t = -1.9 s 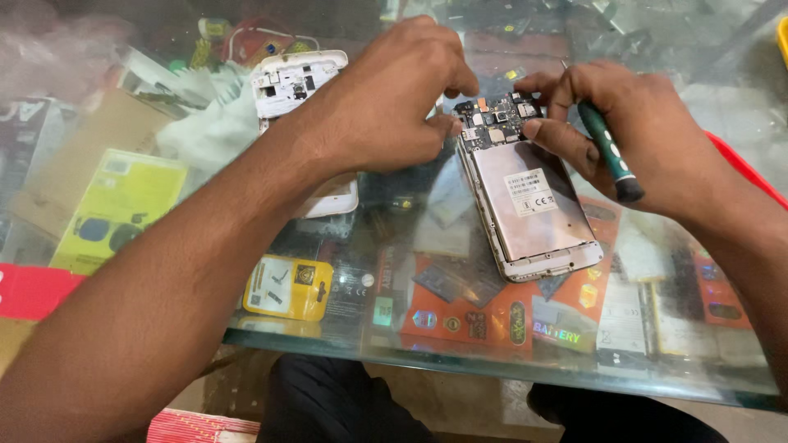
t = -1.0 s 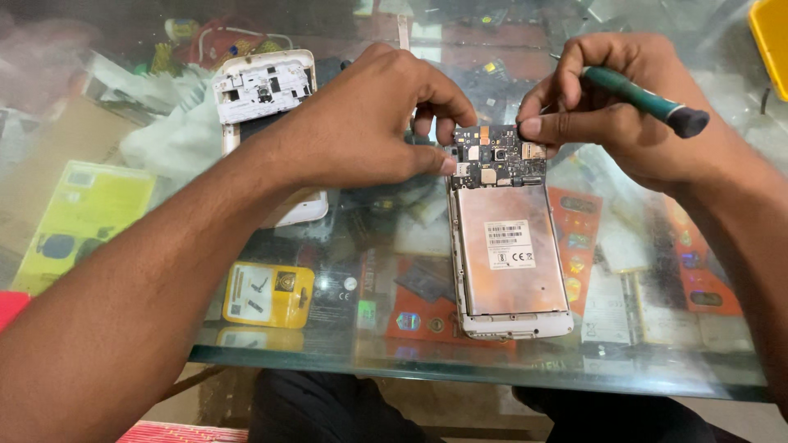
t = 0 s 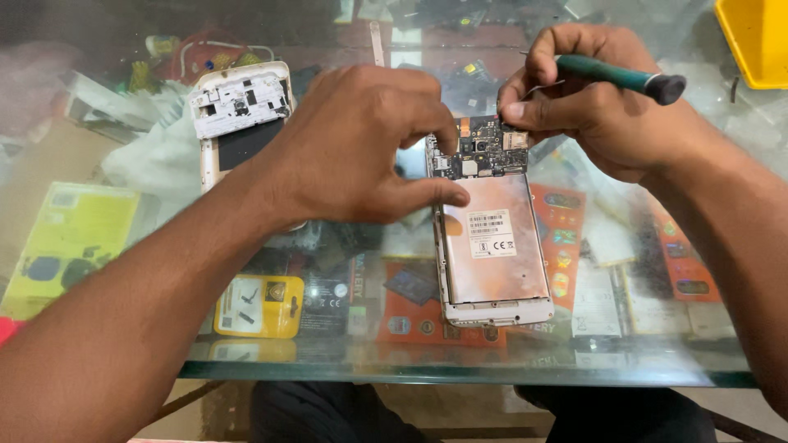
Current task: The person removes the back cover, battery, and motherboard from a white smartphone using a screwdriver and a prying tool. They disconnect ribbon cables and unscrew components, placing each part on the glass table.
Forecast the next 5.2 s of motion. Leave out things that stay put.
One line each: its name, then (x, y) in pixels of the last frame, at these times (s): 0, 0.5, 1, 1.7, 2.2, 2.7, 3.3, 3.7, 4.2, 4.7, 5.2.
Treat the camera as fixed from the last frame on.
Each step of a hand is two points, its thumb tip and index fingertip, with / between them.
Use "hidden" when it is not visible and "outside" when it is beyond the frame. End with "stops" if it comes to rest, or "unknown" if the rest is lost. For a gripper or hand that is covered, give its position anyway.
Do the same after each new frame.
opened white smartphone with motherboard: (488, 221) (486, 226) (490, 228) (499, 231) (504, 233) (506, 232) (506, 232) (508, 232) (507, 226) (508, 230) (505, 221)
metal shield plate with CE label: (492, 239) (492, 239) (492, 239) (503, 240) (505, 243) (506, 244) (503, 241) (504, 238) (509, 272) (463, 307) (454, 276)
dark green screwdriver with black cap: (603, 73) (562, 106) (562, 105) (563, 101) (564, 100) (564, 100) (567, 98) (567, 100) (567, 101) (567, 99) (565, 93)
left hand: (461, 203)/(444, 152) (463, 235)/(437, 172) (433, 281)/(424, 189) (488, 328)/(524, 157) (479, 307)/(527, 166) (484, 310)/(533, 169) (471, 301)/(533, 179) (497, 310)/(538, 169) (476, 339)/(561, 204) (440, 317)/(538, 282) (450, 335)/(428, 220)
right hand: (517, 108)/(548, 84) (498, 135)/(530, 116) (496, 134)/(524, 118) (509, 129)/(528, 114) (505, 127)/(527, 113) (510, 128)/(528, 114) (514, 124)/(528, 111) (512, 123)/(526, 110) (501, 135)/(526, 119) stops

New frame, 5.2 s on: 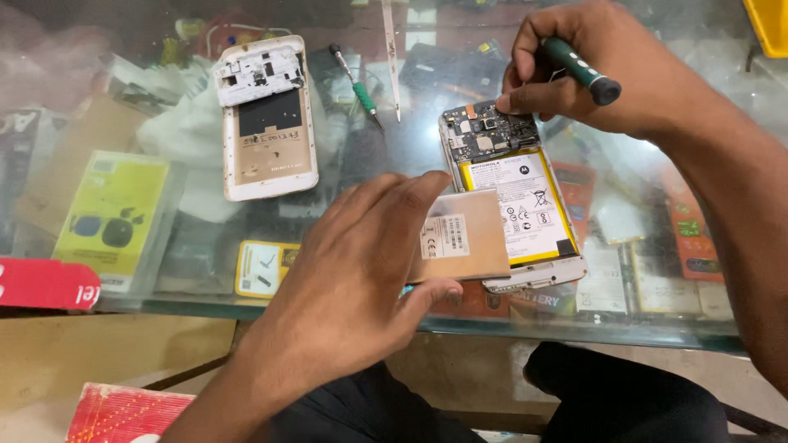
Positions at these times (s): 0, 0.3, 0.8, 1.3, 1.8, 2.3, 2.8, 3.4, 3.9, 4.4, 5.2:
opened white smartphone with motherboard: (511, 194) (504, 197) (497, 197) (495, 204) stops
metal shield plate with CE label: (453, 236) (426, 230) (405, 195) (402, 167) stops
dark green screwdriver with black cap: (573, 64) (575, 63) (567, 67) (600, 60) (534, 64) (463, 87) (464, 96) (464, 99) (465, 100) (462, 111) (458, 103)
left hand: (448, 293)/(429, 182) (403, 275)/(413, 174) (374, 255)/(390, 195) (385, 236)/(400, 192) (395, 239)/(419, 190) (410, 240)/(427, 182) stops
right hand: (510, 106)/(531, 87) (512, 108)/(533, 92) (513, 110)/(529, 92) (500, 98)/(474, 137) (470, 100)/(456, 93) (451, 123)/(462, 62) (455, 133)/(470, 77) (449, 136)/(460, 96) (457, 140)/(465, 88) (453, 150)/(470, 75) (451, 145)/(451, 101)

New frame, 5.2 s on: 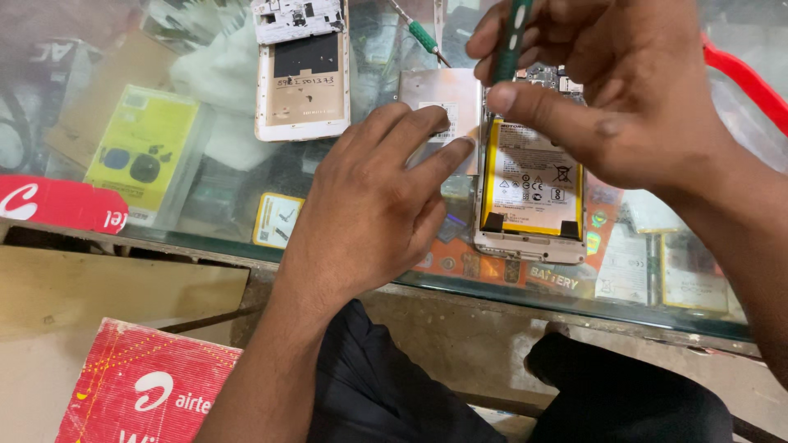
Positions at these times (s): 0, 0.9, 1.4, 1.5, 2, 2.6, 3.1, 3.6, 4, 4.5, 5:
metal shield plate with CE label: (438, 121) (438, 121) (438, 121) (438, 121) (438, 121) (438, 121) (439, 120) (351, 93) (149, 101) (175, 81) (170, 85)
dark green screwdriver with black cap: (508, 52) (512, 48) (518, 42) (519, 40) (515, 44) (542, 18) outside outside outside outside outside
left hand: (437, 198)/(461, 142) (437, 200)/(458, 145) (435, 201)/(457, 144) (441, 187)/(458, 132) (452, 168)/(440, 133) (295, 96)/(297, 88) (439, 193)/(435, 52) (363, 180)/(319, 48) (134, 106)/(153, 78) (145, 68)/(106, 34) (519, 230)/(496, 141)
right hand: (494, 99)/(502, 48) (490, 94)/(515, 14) (515, 69)/(524, 10) (518, 64)/(534, 4) (518, 70)/(529, 11) (542, 32)/outside (565, 12)/outside outside outside outside (548, 3)/outside

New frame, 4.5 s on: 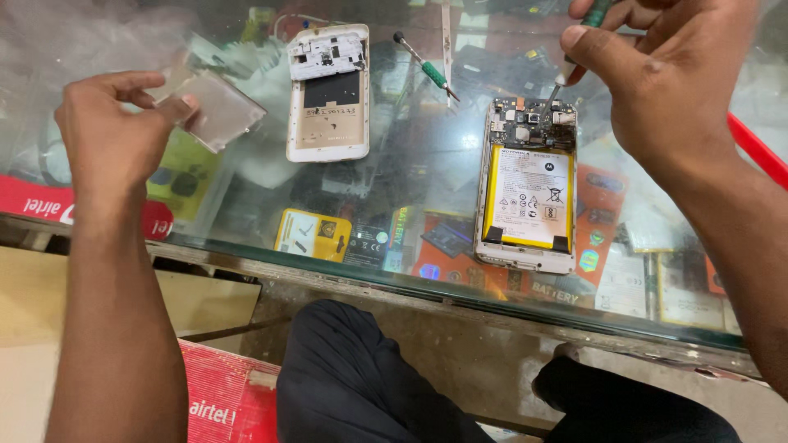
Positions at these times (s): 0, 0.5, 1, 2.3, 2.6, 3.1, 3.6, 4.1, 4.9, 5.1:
yellow-edged Motorola battery: (529, 198) (529, 198) (529, 198) (529, 198) (529, 198) (529, 198) (529, 198) (534, 191) (336, 184) (343, 201)
dark green screwdriver with black cap: (589, 25) (570, 30) (573, 36) (585, 32) (585, 32) (592, 29) (604, 14) (597, 31) (597, 35) (597, 40)
left hand: (191, 98)/(161, 70) (518, 244)/(497, 165) (523, 258)/(496, 184) (521, 266)/(501, 181) (515, 264)/(501, 182) (517, 264)/(501, 182) (520, 154)/(523, 135) (532, 121)/(521, 115) (323, 153)/(363, 122) (340, 156)/(390, 143)
right hand: (573, 37)/(589, 24) (542, 49)/(573, 21) (546, 46)/(568, 41) (568, 65)/(589, 47) (570, 61)/(590, 41) (569, 53)/(587, 28) (584, 17)/(597, 12) (600, 8)/(601, 13) (607, 5)/(607, 3) (609, 13)/(606, 18)

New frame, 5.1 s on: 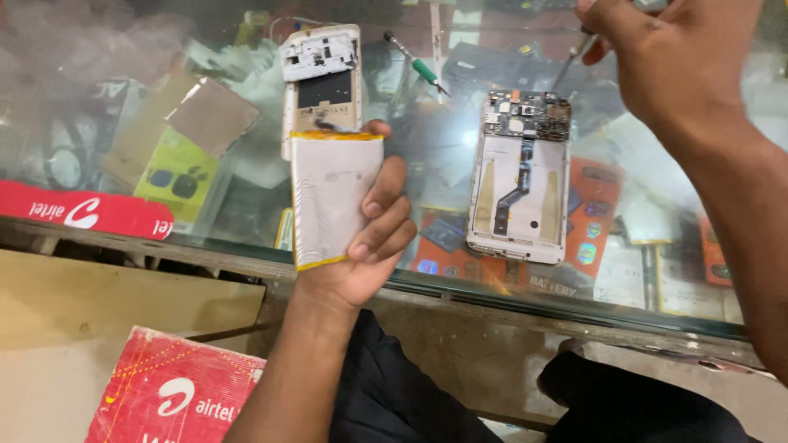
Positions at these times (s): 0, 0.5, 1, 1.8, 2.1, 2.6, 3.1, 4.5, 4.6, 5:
yellow-edged Motorola battery: (336, 198) (351, 183) (431, 174) (438, 136) (440, 135) (442, 135) (480, 170) (455, 167) (452, 170) (462, 152)
dark green screwdriver with black cap: (586, 33) (590, 33) (592, 29) (595, 22) (591, 22) (590, 22) (593, 21) (546, 125) (550, 120) (551, 106)
left hand: (332, 155)/(381, 141) (342, 143)/(386, 133) (396, 165)/(398, 124) (432, 192)/(440, 124) (419, 167)/(436, 126) (423, 193)/(439, 125) (467, 200)/(438, 174) (441, 185)/(436, 166) (442, 185)/(432, 162) (448, 179)/(422, 122)
right hand: (597, 5)/(594, 10) (601, 12)/(594, 12) (601, 14)/(602, 17) (592, 10)/(608, 7) (591, 8)/(603, 8) (590, 10)/(604, 2) (595, 14)/outside (501, 144)/(500, 138) (497, 137)/(499, 127) (496, 129)/(484, 92)

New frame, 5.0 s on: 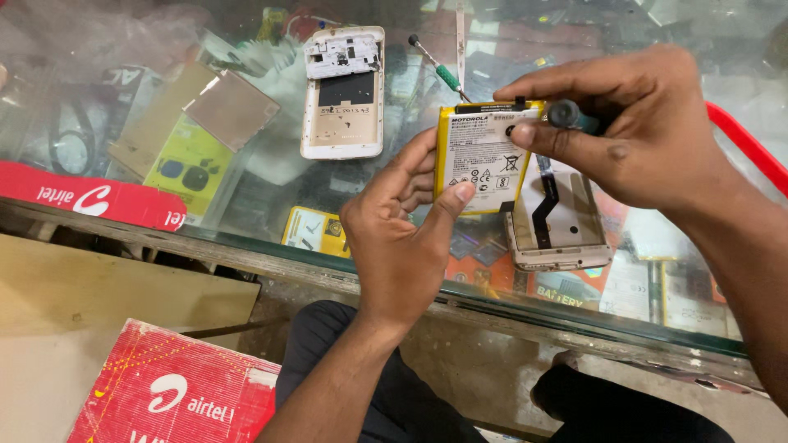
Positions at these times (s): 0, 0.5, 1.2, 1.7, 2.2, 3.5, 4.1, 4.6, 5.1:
yellow-edged Motorola battery: (486, 159) (485, 158) (486, 159) (486, 159) (486, 156) (232, 105) (222, 105) stops
dark green screwdriver with black cap: (575, 118) (593, 106) (602, 89) (595, 93) (591, 95) (664, 31) (655, 29) hidden hidden
left hand: (468, 185)/(445, 127) (464, 184)/(437, 122) (444, 172)/(436, 126) (456, 183)/(440, 126) (459, 189)/(441, 123) (204, 92)/(180, 81) (563, 129)/(562, 110) (616, 41)/(608, 39) (591, 155)/(594, 86)
right hand: (518, 138)/(509, 101) (523, 129)/(518, 99) (529, 102)/(514, 95) (525, 104)/(512, 92) (531, 99)/(520, 88) outside/(603, 23) outside/(591, 25) unknown

